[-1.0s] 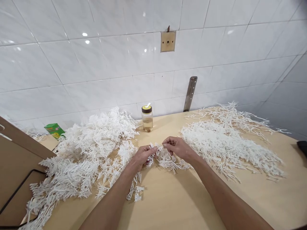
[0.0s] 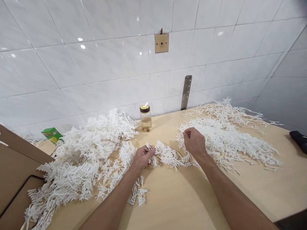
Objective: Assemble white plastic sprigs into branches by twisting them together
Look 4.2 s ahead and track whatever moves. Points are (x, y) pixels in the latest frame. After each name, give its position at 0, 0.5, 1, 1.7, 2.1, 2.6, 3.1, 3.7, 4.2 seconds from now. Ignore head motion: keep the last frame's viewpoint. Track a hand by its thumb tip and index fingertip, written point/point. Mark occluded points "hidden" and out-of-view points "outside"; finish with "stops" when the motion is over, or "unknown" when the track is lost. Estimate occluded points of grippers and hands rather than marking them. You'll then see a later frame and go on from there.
white plastic branch with sprigs: (166, 156) (162, 157) (163, 159) (162, 160) (159, 159) (162, 156) (160, 159) (160, 159) (156, 157)
right hand: (185, 133)/(185, 134) (160, 144)/(159, 144) (159, 147)/(158, 150) (159, 148)/(159, 150) (162, 145)/(161, 148) (172, 136)/(171, 136) (159, 148)/(156, 149) (160, 147)/(159, 148) (160, 147)/(160, 150)

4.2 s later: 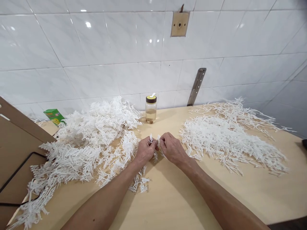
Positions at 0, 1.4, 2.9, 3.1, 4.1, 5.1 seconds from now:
white plastic branch with sprigs: (158, 149) (163, 149) (157, 149) (165, 148) (159, 150) (168, 151)
left hand: (158, 142)/(158, 146) (158, 141)/(157, 143) (155, 137)/(153, 141) (156, 138)/(154, 142) (157, 139)/(156, 142) (154, 136)/(152, 138)
right hand: (163, 139)/(162, 142) (163, 139)/(160, 139) (158, 143)/(158, 146) (175, 132)/(175, 134) (159, 143)/(159, 147) (207, 124)/(214, 122)

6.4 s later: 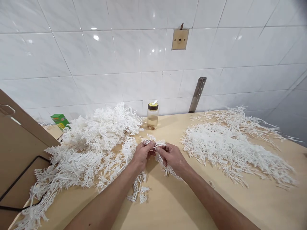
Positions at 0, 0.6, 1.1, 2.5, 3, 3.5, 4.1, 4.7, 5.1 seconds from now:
white plastic branch with sprigs: (162, 162) (160, 162) (162, 162) (155, 169) (158, 171) stops
right hand: (157, 147)/(160, 152) (159, 150)/(161, 153) (163, 144)/(164, 149) (165, 145)/(163, 146) (191, 135)/(189, 134) (162, 147)/(160, 149) (165, 146)/(164, 149) (193, 135)/(193, 133) (161, 149)/(159, 151)

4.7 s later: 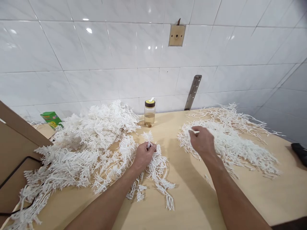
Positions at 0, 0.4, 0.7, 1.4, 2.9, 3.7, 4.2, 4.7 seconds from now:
right hand: (189, 132)/(189, 130) (158, 146)/(157, 148) (160, 145)/(158, 148) (186, 133)/(185, 131) (161, 147)/(159, 149) (161, 143)/(159, 144) (157, 147)/(159, 150) (159, 146)/(160, 151)

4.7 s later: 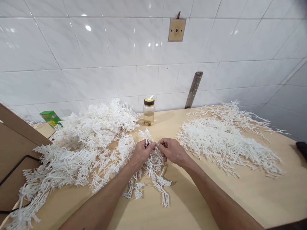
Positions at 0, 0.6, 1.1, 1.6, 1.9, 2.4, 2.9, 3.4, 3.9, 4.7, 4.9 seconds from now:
left hand: (156, 143)/(154, 148) (153, 141)/(152, 148) (156, 142)/(152, 149) (155, 141)/(154, 146) (152, 142)/(152, 147) (147, 140)/(146, 145) (151, 140)/(149, 148) (153, 141)/(151, 147) stops
right hand: (158, 145)/(159, 150) (163, 140)/(161, 143) (158, 144)/(157, 147) (156, 144)/(157, 147) (156, 144)/(155, 147) (158, 147)/(158, 150) (183, 131)/(182, 132) (156, 145)/(157, 149) (156, 145)/(157, 149) (200, 130)/(204, 126) (159, 143)/(159, 142)

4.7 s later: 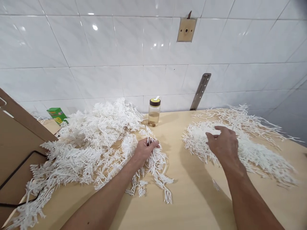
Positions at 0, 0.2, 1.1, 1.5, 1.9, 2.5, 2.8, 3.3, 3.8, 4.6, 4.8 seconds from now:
white plastic branch with sprigs: (156, 164) (156, 164) (156, 166) (157, 174) (158, 171) (157, 168) (156, 167) (156, 166) (157, 166) stops
left hand: (159, 141)/(158, 147) (160, 141)/(158, 147) (164, 145)/(159, 150) (169, 152)/(164, 158) (165, 142)/(160, 151) (160, 138)/(155, 145) (162, 139)/(156, 146) (162, 140)/(158, 145) (161, 139)/(155, 146) stops
right hand: (207, 133)/(211, 129) (165, 144)/(165, 144) (199, 133)/(201, 134) (166, 144)/(166, 146) (166, 144)/(167, 148) (162, 143)/(162, 146) (162, 142)/(161, 143) (161, 146)/(165, 151) (162, 142)/(163, 147) (165, 142)/(165, 142) (164, 143)/(161, 144)

